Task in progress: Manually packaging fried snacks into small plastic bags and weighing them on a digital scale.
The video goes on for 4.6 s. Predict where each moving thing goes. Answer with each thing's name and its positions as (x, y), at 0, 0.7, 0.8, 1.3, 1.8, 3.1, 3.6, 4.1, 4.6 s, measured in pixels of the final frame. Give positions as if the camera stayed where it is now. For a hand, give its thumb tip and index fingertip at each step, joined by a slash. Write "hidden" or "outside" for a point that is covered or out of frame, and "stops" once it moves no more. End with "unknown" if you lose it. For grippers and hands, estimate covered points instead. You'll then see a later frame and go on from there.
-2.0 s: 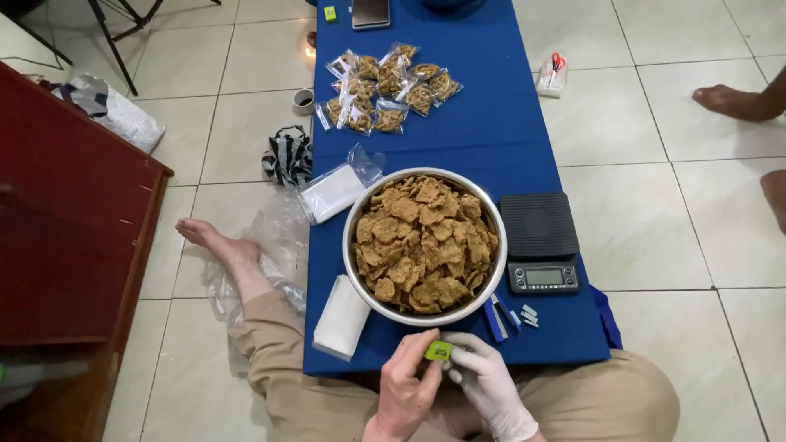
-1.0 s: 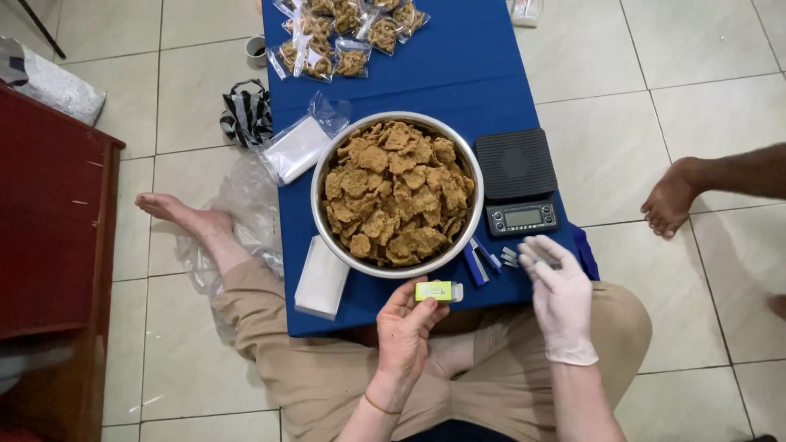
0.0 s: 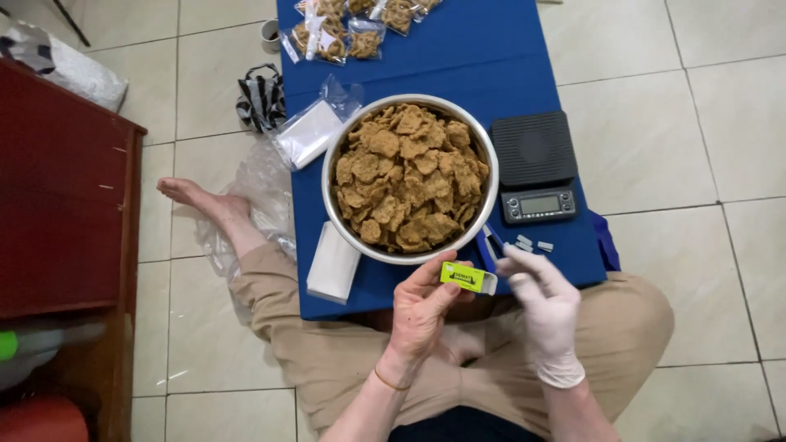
small green staple box: (465, 277) (457, 282) (458, 282) (454, 282) (453, 289) (451, 278) (434, 279) (458, 289) (459, 291)
left hand: (455, 287)/(453, 251) (457, 286)/(454, 264) (451, 281)/(455, 261) (444, 281)/(452, 268) (451, 292)/(457, 270) (452, 289)/(449, 254) (415, 277)/(438, 256) (460, 297)/(458, 270) (457, 299)/(461, 275)
right hand: (515, 281)/(509, 250) (474, 292)/(472, 277) (473, 293)/(469, 282) (478, 298)/(471, 278) (467, 302)/(462, 295) (490, 272)/(466, 263) (494, 292)/(473, 262) (474, 296)/(463, 278) (475, 300)/(470, 285)

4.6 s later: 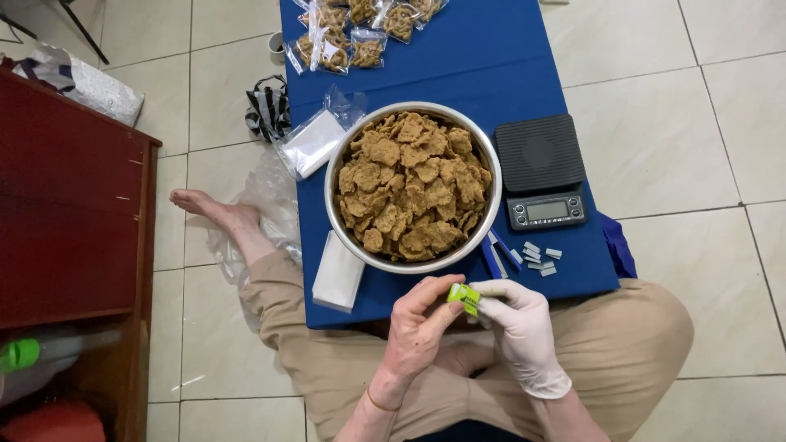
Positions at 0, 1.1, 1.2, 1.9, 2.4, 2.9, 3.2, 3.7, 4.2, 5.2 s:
small green staple box: (464, 297) (454, 278) (452, 277) (458, 276) (464, 278) (435, 294) (435, 309) (434, 311) (430, 313) (407, 321)
bunch of metal staple strips: hidden hidden hidden (475, 289) (495, 275) (516, 259) (529, 250) stops
left hand: (461, 305)/(465, 281) (453, 296)/(453, 286) (454, 294)/(454, 289) (453, 294)/(457, 288) (459, 289)/(462, 293) (434, 303)/(425, 276) (438, 321)/(423, 290) (437, 321)/(423, 294) (432, 324)/(419, 297) (409, 333)/(392, 301)
right hand: (481, 305)/(476, 291) (468, 302)/(462, 286) (467, 302)/(461, 284) (483, 297)/(472, 268) (465, 289)/(471, 273) (489, 298)/(479, 281) (541, 253)/(529, 233) (551, 256)/(544, 235) (563, 276)/(557, 238) (542, 271)/(543, 236)

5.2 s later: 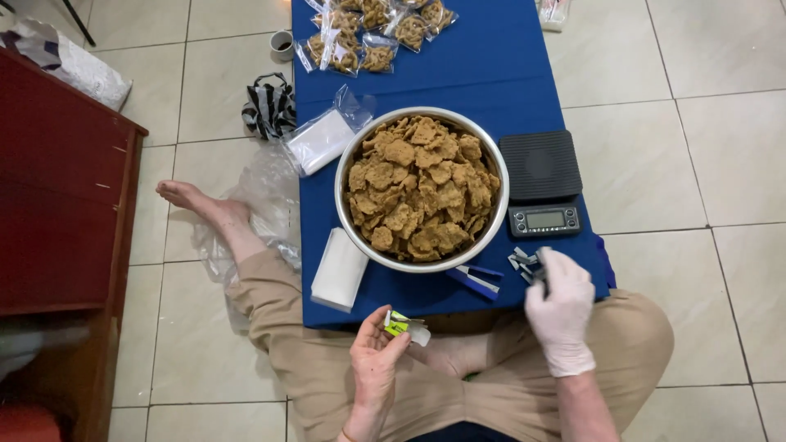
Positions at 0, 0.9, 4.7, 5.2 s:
small green staple box: (404, 327) (328, 325) hidden hidden
left hand: (407, 339)/(389, 307) (335, 329)/(325, 317) (145, 197)/(168, 203) (136, 190)/(151, 200)
right hand: (540, 283)/(543, 249) (479, 334)/(467, 312) unknown

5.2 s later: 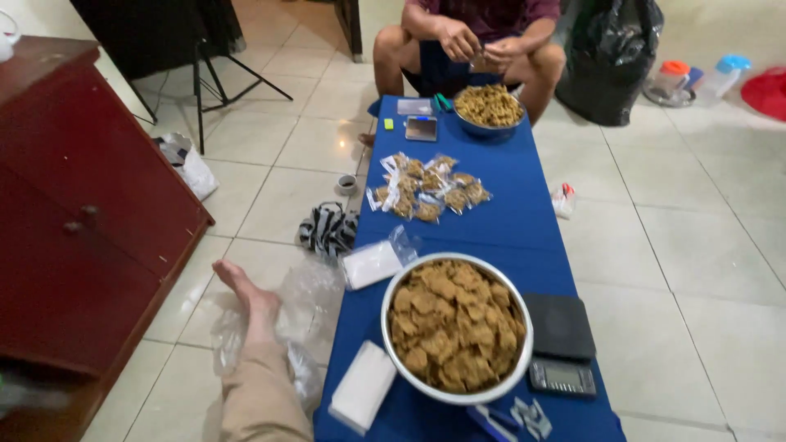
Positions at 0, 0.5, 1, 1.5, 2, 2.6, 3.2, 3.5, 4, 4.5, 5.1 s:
small clear plastic bag: hidden hidden hidden (377, 395) (373, 387) (366, 388) outside outside (302, 410) outside (372, 426)
small clear plastic bag: hidden hidden hidden hidden hidden hidden hidden hidden outside (394, 436) (410, 425)
left hand: (214, 263)/(214, 273) (211, 348)/(199, 344) (377, 410)/(356, 387) (360, 397)/(353, 393) (359, 383)/(361, 378) (346, 396)/(346, 393) outside outside (269, 436)/(271, 420) (303, 441)/outside (327, 440)/(329, 427)

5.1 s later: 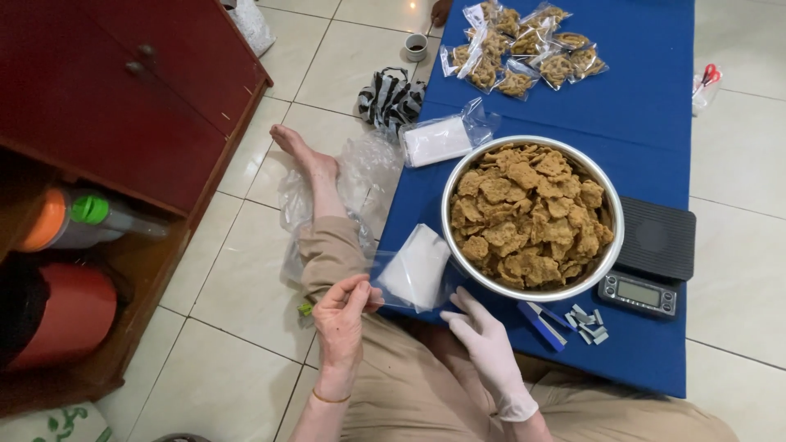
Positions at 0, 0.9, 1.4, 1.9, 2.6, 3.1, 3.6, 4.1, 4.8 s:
small clear plastic bag: (407, 281) (454, 336) (492, 319) (493, 329) (496, 314) (486, 288) hidden hidden (528, 305)
brown fried chip: hidden hidden hidden hidden hidden (568, 269) (570, 261) (550, 269) (553, 286)
left hand: (363, 287)/(365, 277) (422, 335)/(422, 336) (477, 337)/(474, 342) (496, 343)/(502, 346) (510, 327)/(508, 321) (491, 274)/(485, 285) (516, 265)/(501, 270) (525, 266)/(519, 268) (538, 293)/(540, 242)
right hand: (455, 323)/(459, 293) (489, 347)/(479, 330) (489, 370)/(509, 333) (518, 346)/(515, 327) (521, 324)/(521, 306) (580, 274)/(586, 262) (574, 276)/(582, 271) (552, 276)/(556, 276) (554, 277)/(564, 270)

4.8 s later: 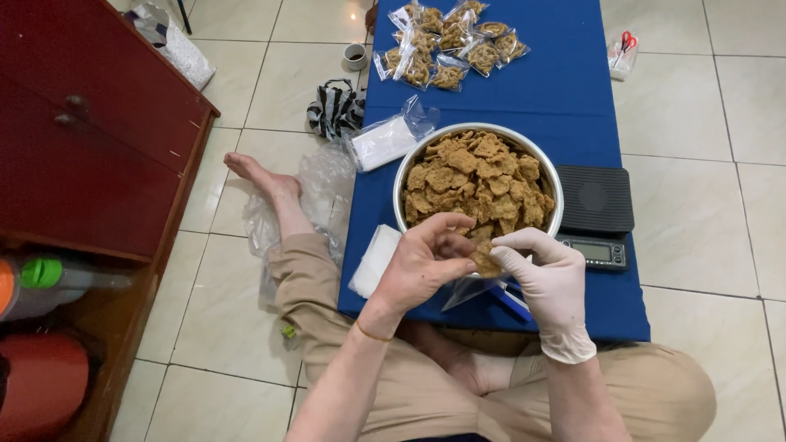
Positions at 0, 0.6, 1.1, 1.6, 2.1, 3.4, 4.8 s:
small clear plastic bag: (472, 282) (461, 291) (428, 277) (436, 277) (447, 266) (458, 290) (457, 294)
brown fried chip: (486, 259) (471, 277) (434, 262) (441, 262) (448, 261) (457, 293) (452, 299)
brown fried chip: hidden hidden hidden (501, 215) (488, 237) (473, 275) (460, 287)
left hand: (476, 269)/(472, 222) (475, 291)/(474, 270) (437, 276)/(435, 252) (448, 276)/(446, 252) (458, 277)/(453, 251) (471, 310)/(466, 267) (477, 325)/(470, 279)
right hand: (487, 251)/(494, 243) (485, 285)/(477, 273) (524, 214)/(503, 199) (502, 211)/(493, 198) (499, 229)/(493, 223) (472, 271)/(477, 275) (478, 286)/(477, 285)

